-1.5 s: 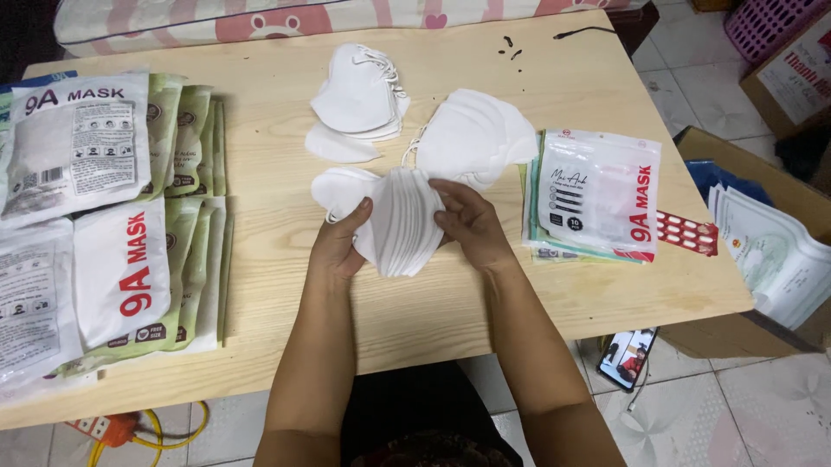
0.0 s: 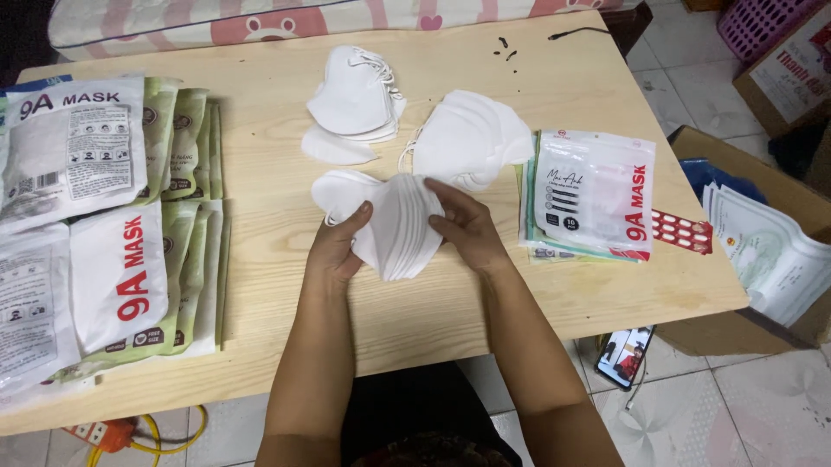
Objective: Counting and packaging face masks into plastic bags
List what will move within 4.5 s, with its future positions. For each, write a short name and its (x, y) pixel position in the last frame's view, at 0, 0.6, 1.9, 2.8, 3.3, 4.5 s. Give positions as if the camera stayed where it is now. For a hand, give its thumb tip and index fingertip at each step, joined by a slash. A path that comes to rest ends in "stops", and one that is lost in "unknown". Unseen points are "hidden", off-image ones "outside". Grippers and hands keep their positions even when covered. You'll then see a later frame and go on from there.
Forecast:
thick stack of white masks: (386, 222) (384, 222) (383, 223) (384, 223) (387, 222) (403, 195)
left hand: (377, 204)/(369, 187) (376, 203)/(368, 188) (379, 204)/(370, 188) (383, 202)/(375, 186) (384, 204)/(374, 191) (386, 226)/(379, 185)

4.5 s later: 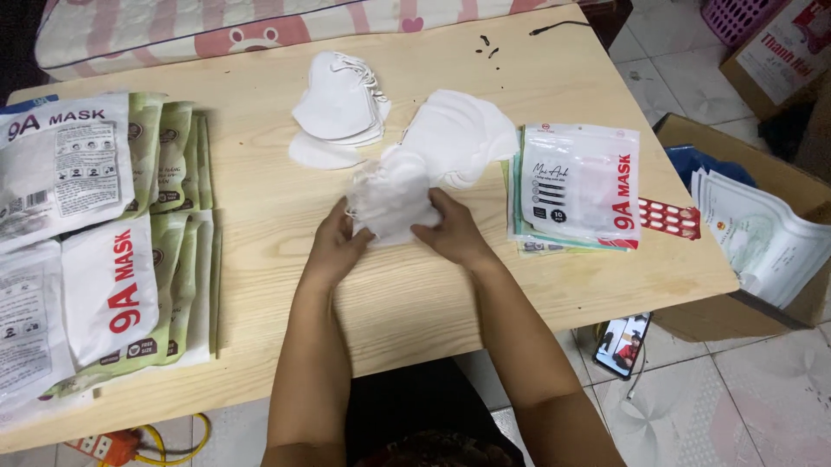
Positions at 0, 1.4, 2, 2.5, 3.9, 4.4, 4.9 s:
thick stack of white masks: (391, 197) (382, 204) (386, 201) (383, 203) (508, 274) (448, 309) (452, 328)
clear 9A MASK bag with red lettering: (580, 182) (580, 182) (589, 176) (596, 156) (363, 294) (352, 294) (353, 285)
left hand: (376, 229)/(366, 189) (537, 221)/(540, 212) (526, 218)/(537, 201) (427, 204)/(480, 172) (415, 317)/(406, 307) (395, 303)/(392, 292) (393, 306)/(390, 286)
right hand: (410, 229)/(417, 194) (440, 202)/(444, 175) (542, 263)/(549, 230) (456, 191)/(468, 158) (529, 301)/(532, 267) (477, 321)/(473, 291) (480, 328)/(470, 312)

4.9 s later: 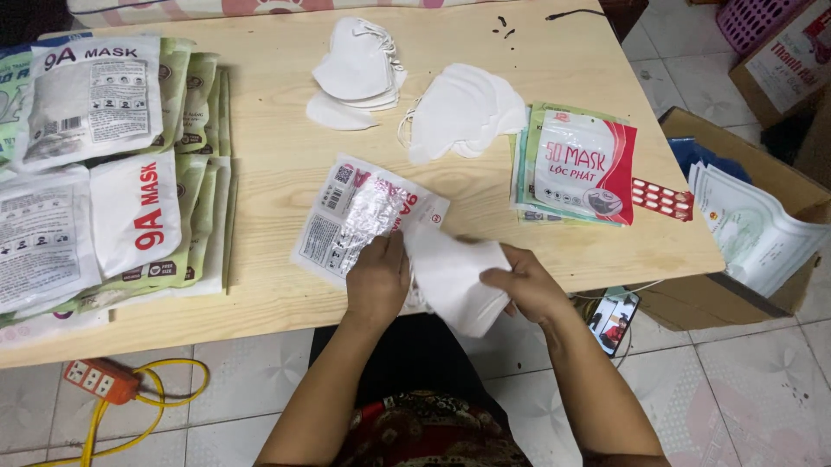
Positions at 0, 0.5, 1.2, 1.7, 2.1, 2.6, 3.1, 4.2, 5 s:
thick stack of white masks: (454, 276) (455, 275) (449, 269) (437, 255) hidden hidden hidden hidden hidden
clear 9A MASK bag with red lettering: (366, 227) (373, 220) (387, 232) (385, 239) (389, 237) (388, 253) (395, 258) (290, 253) (56, 240)
left hand: (401, 252)/(400, 234) (407, 258)/(410, 238) (415, 258)/(420, 241) (416, 255)/(417, 236) (434, 267)/(437, 247) (408, 346)/(413, 270) (386, 304)/(401, 276) (246, 312)/(260, 276) (69, 297)/(49, 231)
right hand: (481, 277)/(472, 263) (480, 274)/(473, 257) (468, 267)/(465, 253) (449, 282)/(468, 244) (429, 271)/(456, 232) (462, 245)/(464, 227) (474, 236)/(471, 224) (364, 260)/(345, 245) (390, 262)/(377, 244)

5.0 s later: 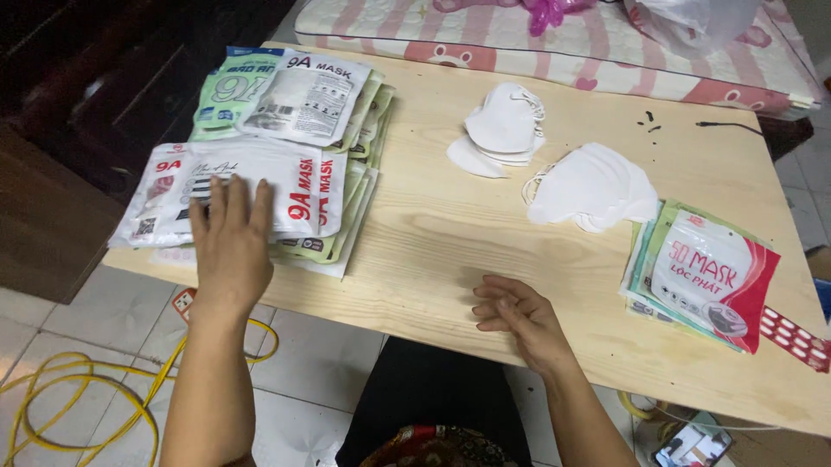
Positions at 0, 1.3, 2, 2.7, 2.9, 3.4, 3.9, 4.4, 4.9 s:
small stack of white masks: hidden (513, 236) (504, 256) (499, 253) (493, 255) (504, 259) (492, 257) (506, 253) (508, 253)
folded white mask: hidden hidden (589, 186) (600, 194) (557, 234) (513, 253) (543, 247) hidden hidden
left hand: (257, 238)/(267, 185) (481, 190)/(491, 193) (504, 216)/(506, 214) (490, 215)/(495, 213) (491, 214)/(496, 214) (493, 213)/(502, 212) stops
right hand: (500, 299)/(488, 278) (542, 234)/(544, 219) (598, 196)/(619, 184) (641, 205)/(646, 198) (594, 229)/(598, 222) (545, 241)/(546, 238) (575, 234)/(575, 230) (545, 232)/(547, 230) (607, 190)/(637, 177)

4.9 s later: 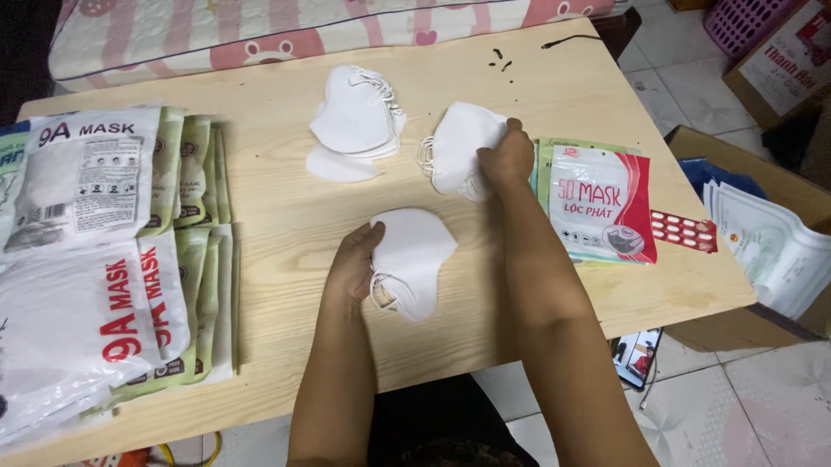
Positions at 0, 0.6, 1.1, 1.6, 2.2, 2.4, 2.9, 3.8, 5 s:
a few folded white masks: (465, 147) (441, 208) (418, 250) (416, 252) (418, 250) (415, 251) (423, 241) hidden hidden
folded white mask: hidden hidden hidden hidden hidden hidden hidden (479, 138) (444, 237)
right hand: (483, 151)/(506, 127) (483, 191)/(486, 174) (449, 230)/(447, 212) (446, 234)/(446, 224) (446, 227)/(449, 221) (442, 229)/(444, 223) (451, 216)/(452, 213) (463, 168)/(459, 162) (425, 222)/(425, 211)

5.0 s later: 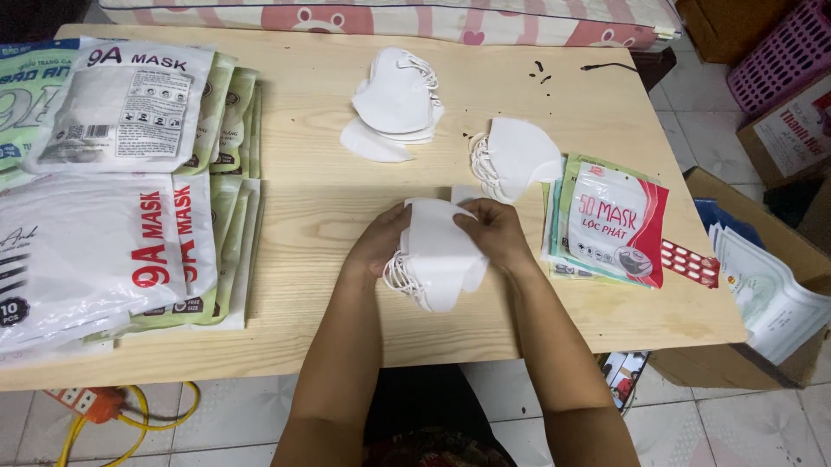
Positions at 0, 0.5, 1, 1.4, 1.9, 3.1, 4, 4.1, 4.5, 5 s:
folded white mask: (470, 233) (475, 234) (537, 226) (449, 249) hidden hidden hidden hidden hidden hidden
folded white mask: hidden hidden hidden hidden hidden (499, 175) (490, 208) (464, 232) hidden hidden
right hand: (454, 216)/(456, 205) (479, 200)/(483, 182) (560, 189)/(564, 182) (461, 216)/(461, 205) (497, 183)/(503, 171) (509, 189)/(525, 174) (510, 190)/(514, 190) (484, 210)/(487, 208) (485, 192)/(489, 189) (516, 170)/(532, 156)

